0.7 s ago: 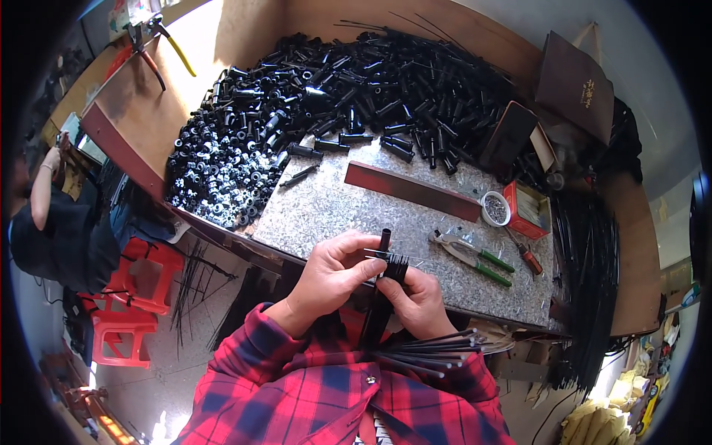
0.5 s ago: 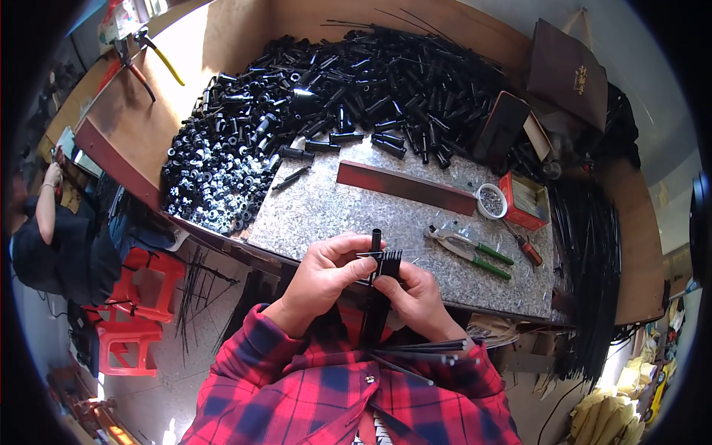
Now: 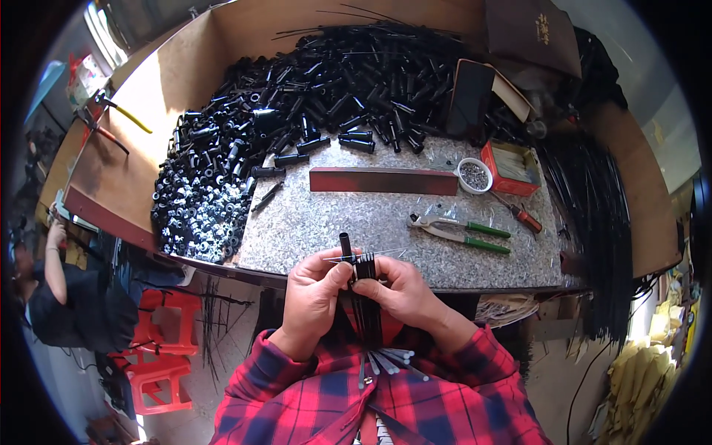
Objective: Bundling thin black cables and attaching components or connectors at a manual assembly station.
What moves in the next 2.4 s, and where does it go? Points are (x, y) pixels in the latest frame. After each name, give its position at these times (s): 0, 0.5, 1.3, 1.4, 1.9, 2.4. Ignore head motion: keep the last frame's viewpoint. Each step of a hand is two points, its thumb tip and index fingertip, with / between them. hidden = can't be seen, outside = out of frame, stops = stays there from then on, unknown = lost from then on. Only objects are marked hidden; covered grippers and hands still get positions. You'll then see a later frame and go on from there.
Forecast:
bundle of thin black rods with tube connector: (365, 298) (365, 299) (365, 295) (365, 294) (356, 287) (352, 281)
black plastic tube connector: (267, 171) (267, 171) (267, 171) (267, 171) (267, 171) (304, 149)
left hand: (344, 268)/(350, 251) (331, 264)/(358, 253) (342, 256)/(367, 244) (345, 257)/(368, 250) (341, 249)/(370, 235) (338, 251)/(370, 236)
right hand: (355, 283)/(361, 283) (353, 286)/(359, 288) (361, 277)/(354, 269) (368, 283)/(362, 276) (295, 162)/(293, 156) (315, 154)/(317, 145)

